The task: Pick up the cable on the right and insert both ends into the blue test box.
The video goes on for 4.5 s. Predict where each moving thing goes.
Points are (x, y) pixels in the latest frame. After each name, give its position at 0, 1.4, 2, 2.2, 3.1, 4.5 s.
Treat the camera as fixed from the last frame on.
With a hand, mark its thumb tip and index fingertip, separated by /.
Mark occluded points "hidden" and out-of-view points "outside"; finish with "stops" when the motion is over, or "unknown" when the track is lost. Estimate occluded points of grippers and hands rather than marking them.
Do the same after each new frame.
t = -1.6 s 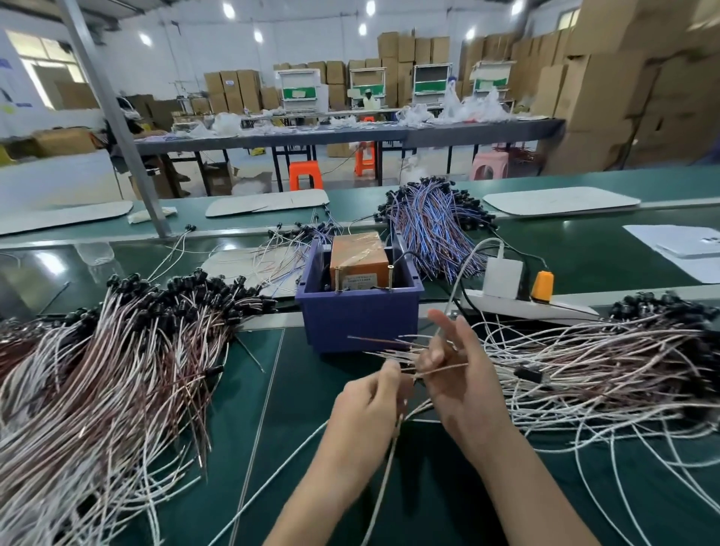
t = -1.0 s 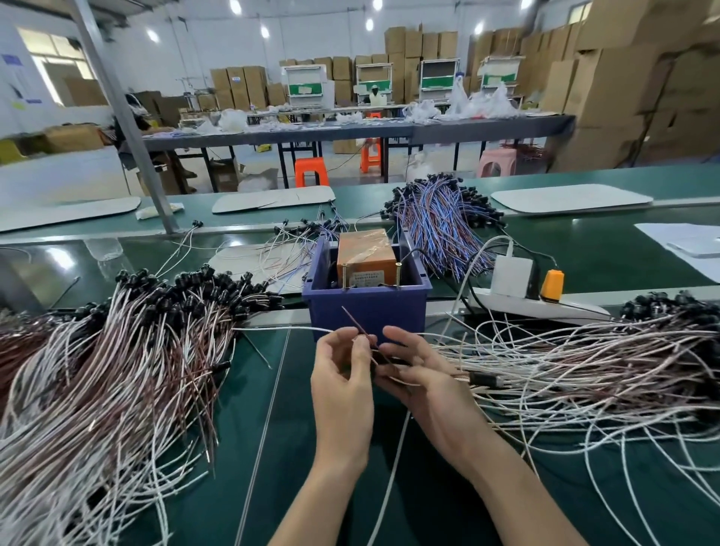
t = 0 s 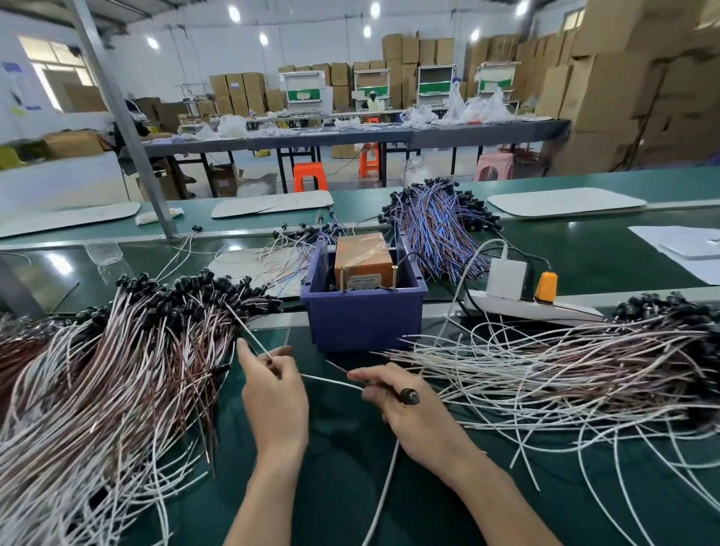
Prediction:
white and brown cable with black indicator lamp: (326, 381) (350, 386) (345, 400) (353, 431) (364, 443) (363, 438)
left hand: (277, 358)/(238, 332) (233, 343)/(237, 332) (215, 353)/(220, 343) (234, 343)/(239, 334) (309, 320)/(312, 316) (321, 324)/(325, 319)
right hand: (367, 387)/(345, 374) (439, 331)/(431, 318) (444, 342)/(445, 324) (437, 338)/(433, 326) (425, 318)/(420, 310) (404, 312)/(400, 306)

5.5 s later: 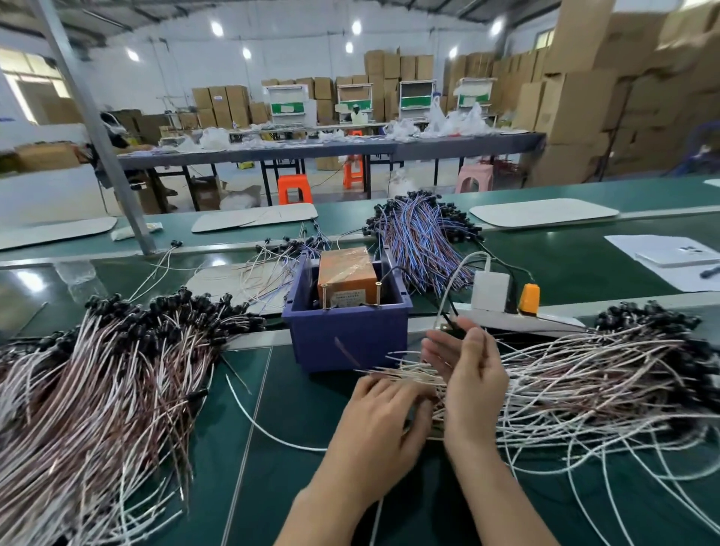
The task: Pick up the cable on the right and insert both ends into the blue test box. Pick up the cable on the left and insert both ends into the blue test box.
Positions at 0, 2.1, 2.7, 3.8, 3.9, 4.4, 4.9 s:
white and brown cable with black indicator lamp: hidden hidden hidden (137, 373) (184, 381) (280, 503) (354, 410)
left hand: (427, 400)/(435, 391) (309, 324)/(316, 325) (162, 431)/(139, 430) (152, 315)/(161, 325) (186, 304)/(194, 312) (422, 430)/(411, 408) (343, 382)/(345, 376)
right hand: (476, 331)/(454, 322) (372, 379)/(357, 339) (362, 397)/(344, 401) (365, 396)/(347, 406) (368, 393)/(348, 399) (468, 339)/(450, 351) (405, 372)/(386, 370)

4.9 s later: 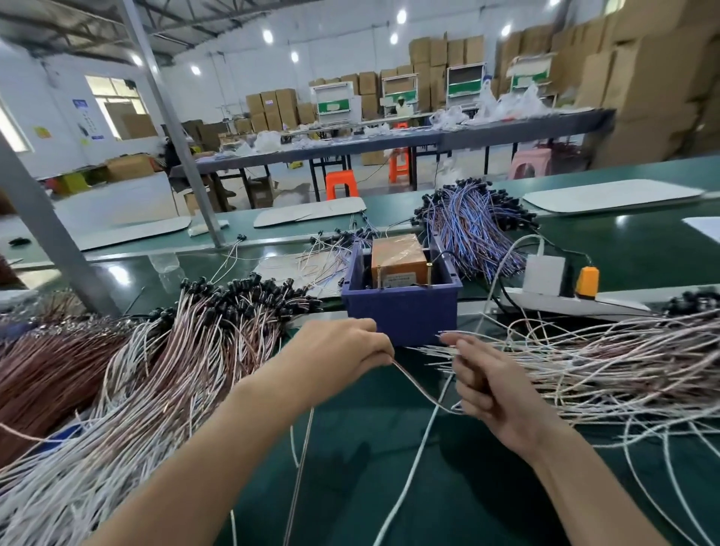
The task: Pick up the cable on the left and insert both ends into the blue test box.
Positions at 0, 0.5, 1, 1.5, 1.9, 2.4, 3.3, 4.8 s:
white and brown cable with black indicator lamp: (407, 377) (441, 343) (393, 330) (401, 379) (400, 372) (402, 372) (402, 375) (380, 365)
left hand: (398, 350)/(399, 346) (443, 326)/(438, 318) (330, 293)/(344, 281) (337, 324)/(346, 331) (324, 318)/(333, 326) (335, 317)/(344, 326) (345, 318)/(354, 331) (473, 375)/(475, 359)
right hand: (455, 346)/(437, 344) (432, 346)/(419, 353) (429, 349)/(412, 342) (453, 337)/(447, 312) (470, 318)/(466, 296) (459, 311)/(446, 302) (444, 311)/(446, 314) (503, 312)/(481, 319)

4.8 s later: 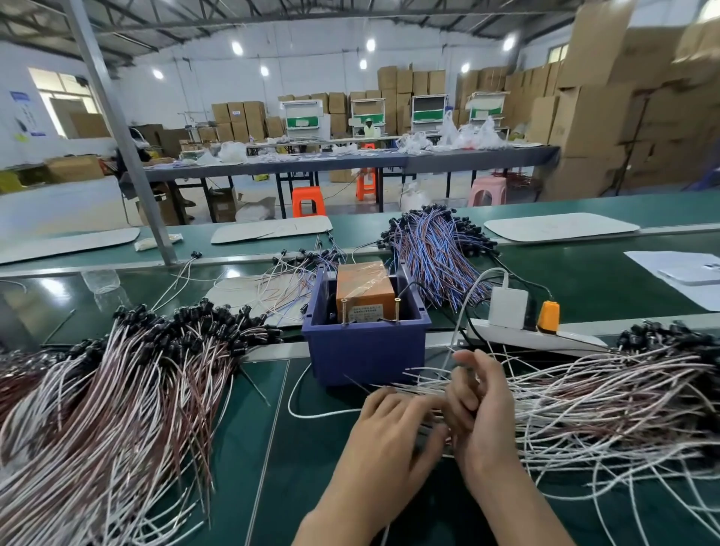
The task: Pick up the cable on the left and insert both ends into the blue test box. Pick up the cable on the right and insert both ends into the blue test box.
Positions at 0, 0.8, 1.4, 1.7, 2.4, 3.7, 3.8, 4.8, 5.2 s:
white and brown cable with black indicator lamp: (343, 412) (450, 390) (575, 350) hidden hidden hidden hidden hidden hidden
white and brown cable with black indicator lamp: hidden hidden hidden hidden hidden hidden hidden (339, 480) (394, 406)
left hand: (443, 423)/(445, 403) (450, 401)/(445, 391) (584, 350)/(565, 325) (413, 384)/(419, 370) (175, 369)/(155, 391) (144, 386)/(147, 349) (143, 374)/(149, 348) (463, 446)/(472, 424) (390, 404)/(387, 401)
right hand: (473, 352)/(451, 360) (574, 373)/(603, 348) (591, 389)/(626, 357) (511, 384)/(520, 339) (389, 420)/(374, 389) (400, 413)/(386, 385) (400, 413)/(386, 385) (494, 360)/(471, 361) (469, 360)/(441, 364)

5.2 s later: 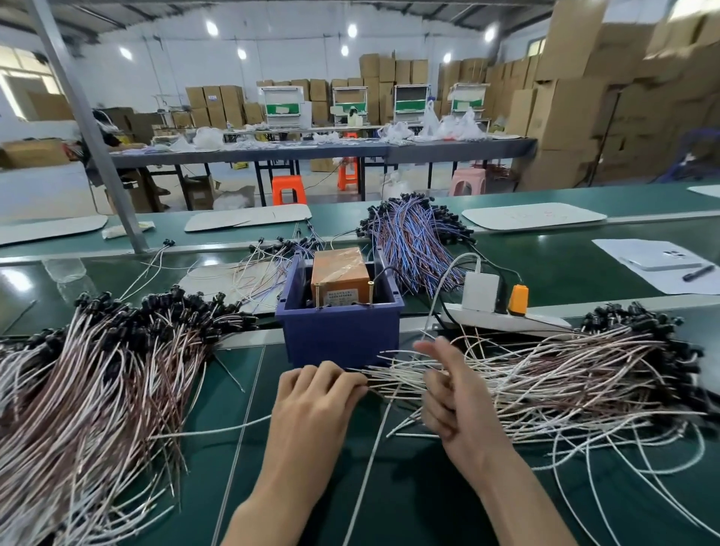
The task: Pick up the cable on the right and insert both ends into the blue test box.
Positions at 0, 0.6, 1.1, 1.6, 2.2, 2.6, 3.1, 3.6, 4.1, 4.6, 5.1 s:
white and brown cable with black indicator lamp: (366, 387) (361, 374) (344, 366) (327, 442) (330, 435) (333, 434) (337, 451) stops
left hand: (362, 386)/(359, 382) (358, 376)/(358, 362) (298, 354)/(312, 339) (253, 361)/(231, 332) (249, 362)/(247, 344) (250, 360)/(254, 353) (277, 354)/(280, 365) (292, 357)/(298, 362) (295, 358)/(299, 362) (295, 356)/(300, 361) (282, 356)/(289, 361)
right hand: (438, 341)/(412, 345) (375, 381)/(360, 372) (372, 384)/(363, 383) (376, 385)/(364, 381) (415, 361)/(405, 339) (431, 366)/(417, 347) (408, 347)/(405, 337) (393, 336)/(388, 334) stops

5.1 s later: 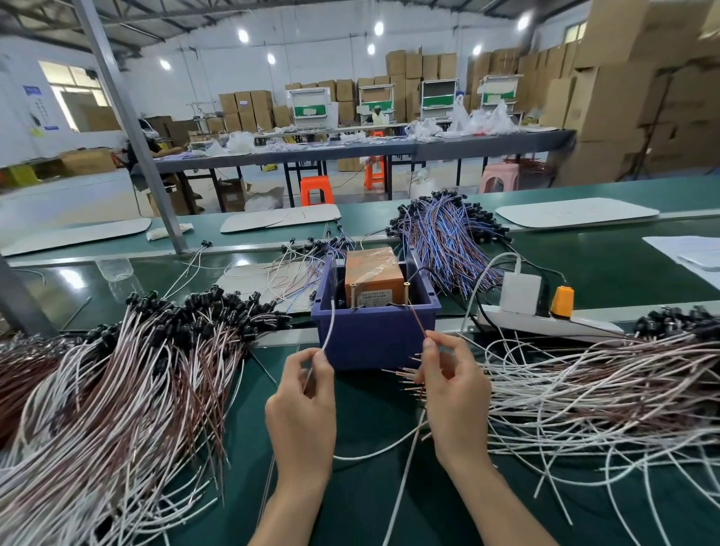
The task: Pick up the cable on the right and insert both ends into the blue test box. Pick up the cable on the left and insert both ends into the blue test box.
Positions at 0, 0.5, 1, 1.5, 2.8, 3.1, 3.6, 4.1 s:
white and brown cable with black indicator lamp: (371, 455) (338, 434) (437, 403) (561, 312) hidden hidden hidden hidden
left hand: (319, 355)/(326, 361) (440, 413)/(441, 398) (433, 413)/(433, 410) (556, 320)/(559, 317) (217, 352)/(200, 350) (188, 355)/(194, 342) (185, 350)/(182, 341) (438, 398)/(442, 374)
right hand: (428, 341)/(422, 338) (466, 337)/(441, 344) (561, 329)/(539, 316) (575, 358)/(623, 327) (392, 405)/(374, 404) (394, 403)/(374, 403) (395, 400)/(376, 394) (456, 346)/(410, 347)

